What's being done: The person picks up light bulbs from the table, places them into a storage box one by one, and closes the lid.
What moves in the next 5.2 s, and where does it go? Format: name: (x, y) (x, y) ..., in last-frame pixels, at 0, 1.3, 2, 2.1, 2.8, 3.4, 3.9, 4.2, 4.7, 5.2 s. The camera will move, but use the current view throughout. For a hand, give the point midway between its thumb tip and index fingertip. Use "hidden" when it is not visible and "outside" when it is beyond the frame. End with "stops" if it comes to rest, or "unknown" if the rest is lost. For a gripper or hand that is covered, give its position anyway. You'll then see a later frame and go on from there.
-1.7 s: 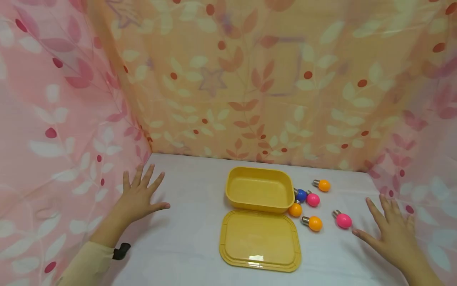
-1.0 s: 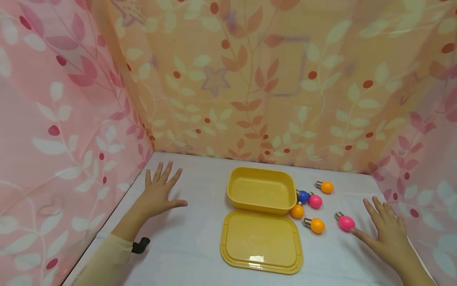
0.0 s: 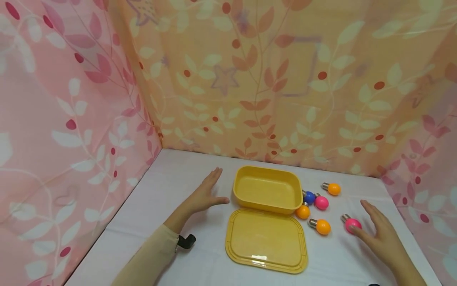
pink light bulb: (352, 225) (352, 225) (352, 225) (352, 226) (351, 209) (334, 195) (315, 184) (304, 179) (289, 174) (276, 172)
left hand: (224, 186) (238, 191) stops
right hand: (356, 214) (354, 222) (353, 224) (353, 224) (354, 209) (335, 194) (317, 184) (305, 180) (290, 175) (275, 173)

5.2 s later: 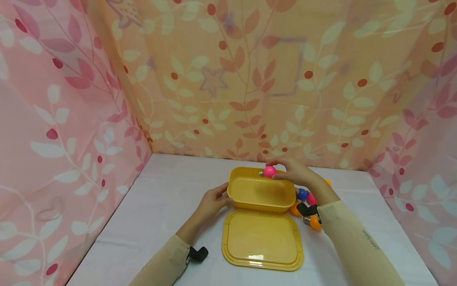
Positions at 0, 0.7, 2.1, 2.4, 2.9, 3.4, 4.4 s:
pink light bulb: (268, 172) (257, 174) (242, 179) stops
right hand: (267, 172) (257, 175) (243, 175) (251, 169) (269, 169) (294, 178) (318, 210)

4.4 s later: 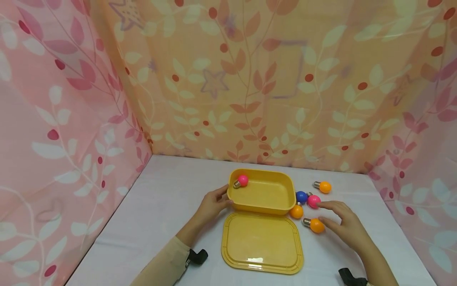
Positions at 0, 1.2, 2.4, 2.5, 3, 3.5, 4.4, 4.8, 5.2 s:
orange light bulb: (316, 226) (316, 226) (318, 223) (317, 220) (312, 214) (302, 200) (270, 179) (258, 178) (250, 180)
right hand: (318, 212) (318, 225) (320, 224) (320, 221) (317, 215) (306, 203) (272, 180) (260, 179) (253, 180)

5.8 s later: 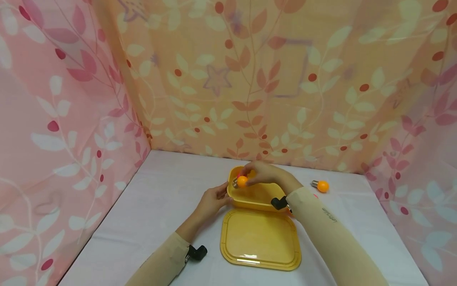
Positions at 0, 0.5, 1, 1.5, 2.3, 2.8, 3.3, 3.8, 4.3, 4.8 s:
orange light bulb: (241, 181) (238, 188) (237, 190) (237, 193) (244, 198) stops
right hand: (242, 182) (238, 187) (237, 190) (237, 195) (249, 189) (263, 188) (275, 190) (286, 192) (301, 190) (312, 189)

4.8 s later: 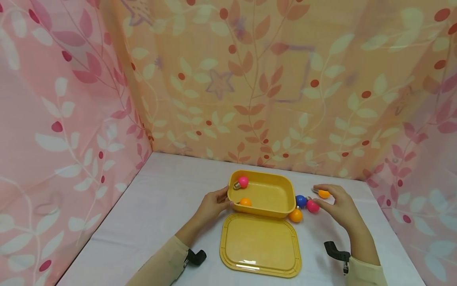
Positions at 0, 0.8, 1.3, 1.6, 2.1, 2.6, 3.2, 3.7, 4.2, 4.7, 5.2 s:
pink light bulb: (313, 206) (313, 206) (313, 205) (313, 205) (314, 201) (316, 197) (313, 192) (306, 186) (292, 177) (282, 179) (275, 181)
right hand: (313, 194) (314, 204) (313, 207) (312, 206) (315, 203) (318, 199) (315, 194) (308, 186) (293, 179) (283, 180) (276, 182)

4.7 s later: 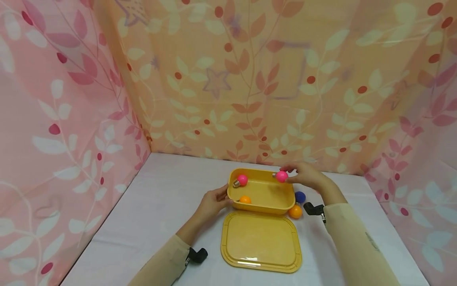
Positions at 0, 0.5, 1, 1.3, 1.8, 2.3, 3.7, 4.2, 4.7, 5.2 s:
pink light bulb: (281, 176) (274, 179) (273, 181) (274, 183) (280, 187) stops
right hand: (281, 177) (275, 179) (274, 182) (274, 182) (274, 182) (276, 181) (292, 187) (303, 186) (305, 189) (304, 192)

